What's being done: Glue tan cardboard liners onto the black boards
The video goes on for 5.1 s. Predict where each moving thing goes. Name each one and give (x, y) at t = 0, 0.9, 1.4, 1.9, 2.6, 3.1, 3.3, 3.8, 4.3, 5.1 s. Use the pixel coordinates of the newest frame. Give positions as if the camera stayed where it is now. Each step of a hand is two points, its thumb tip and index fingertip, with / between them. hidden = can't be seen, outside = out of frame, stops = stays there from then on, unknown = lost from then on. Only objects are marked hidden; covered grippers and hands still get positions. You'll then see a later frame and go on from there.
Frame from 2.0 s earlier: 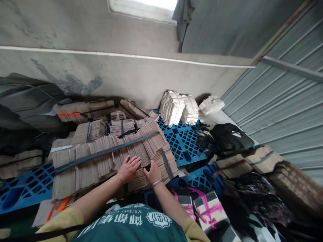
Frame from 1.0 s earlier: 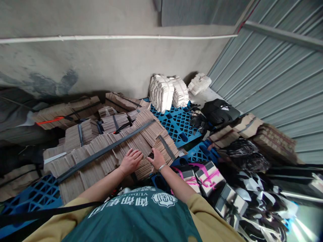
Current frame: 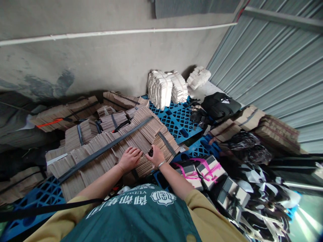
stack of tan cardboard liners: (144, 145) (144, 145) (144, 145) (144, 145) (144, 145) (144, 145) (144, 145) (144, 145) (150, 150) (152, 150)
left hand: (140, 159)/(144, 154) (141, 159)/(143, 155) (141, 158)/(142, 157) (140, 159)/(142, 156) (141, 159)/(142, 155) (144, 154)/(144, 154) (146, 153)/(146, 154) (140, 159)/(141, 157) (141, 157)/(143, 154) (146, 155)/(147, 151)

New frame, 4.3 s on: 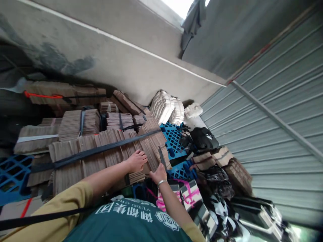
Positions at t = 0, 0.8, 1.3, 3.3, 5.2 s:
stack of tan cardboard liners: (151, 161) (153, 162) (154, 162) outside outside
left hand: (144, 167)/(145, 164) (148, 166)/(150, 162) (148, 166)/(151, 163) outside unknown
right hand: (152, 173)/(160, 164) (153, 175)/(160, 163) (156, 177)/(161, 165) outside unknown

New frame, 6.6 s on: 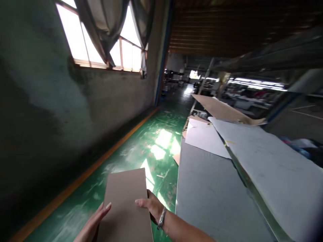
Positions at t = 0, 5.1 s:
stack of tan cardboard liners: (126, 205) (212, 91)
left hand: (109, 205)/(116, 196) (212, 90)/(212, 91)
right hand: (139, 203)/(136, 191) (214, 91)/(214, 92)

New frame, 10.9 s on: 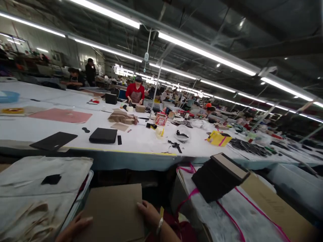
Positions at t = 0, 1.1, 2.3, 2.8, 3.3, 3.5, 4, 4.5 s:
stack of tan cardboard liners: (112, 212) (142, 138) (140, 131) stops
black board: (103, 134) (103, 134) (103, 134) (108, 128) (113, 121) (120, 123) (144, 128) (146, 117)
left hand: (99, 203)/(99, 198) (137, 139)/(134, 135) unknown
right hand: (137, 206)/(133, 204) (146, 142)/(148, 139) (145, 132)/(145, 134) (145, 134)/(147, 133) (142, 133)/(142, 135) (145, 134)/(144, 136) (147, 131)/(147, 133) (146, 129)/(147, 131)

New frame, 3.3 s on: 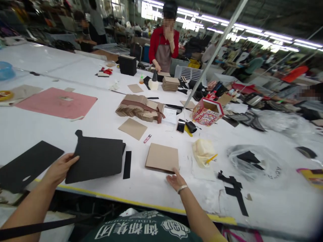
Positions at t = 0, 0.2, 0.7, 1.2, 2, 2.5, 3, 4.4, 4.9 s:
stack of tan cardboard liners: (162, 158) (162, 156) (162, 147) (162, 147) (165, 148) stops
black board: (96, 159) (107, 178) (172, 187) (188, 187) stops
tan cardboard liner: hidden hidden hidden (162, 145) (169, 147) (158, 184) (157, 184) (162, 148) hidden
left hand: (81, 159)/(80, 157) (87, 175)/(85, 175) (147, 186)/(144, 185) (153, 152)/(152, 152) (159, 153)/(157, 153) (145, 187)/(143, 192) (144, 188)/(142, 193) (158, 147)/(153, 146) unknown
right hand: (165, 164)/(165, 164) (173, 162)/(169, 163) (177, 151)/(177, 153) (176, 148)/(176, 148) (184, 149)/(182, 152) (174, 185)/(175, 190) (174, 183)/(176, 188) (171, 148)/(173, 151) (173, 146)/(173, 152)

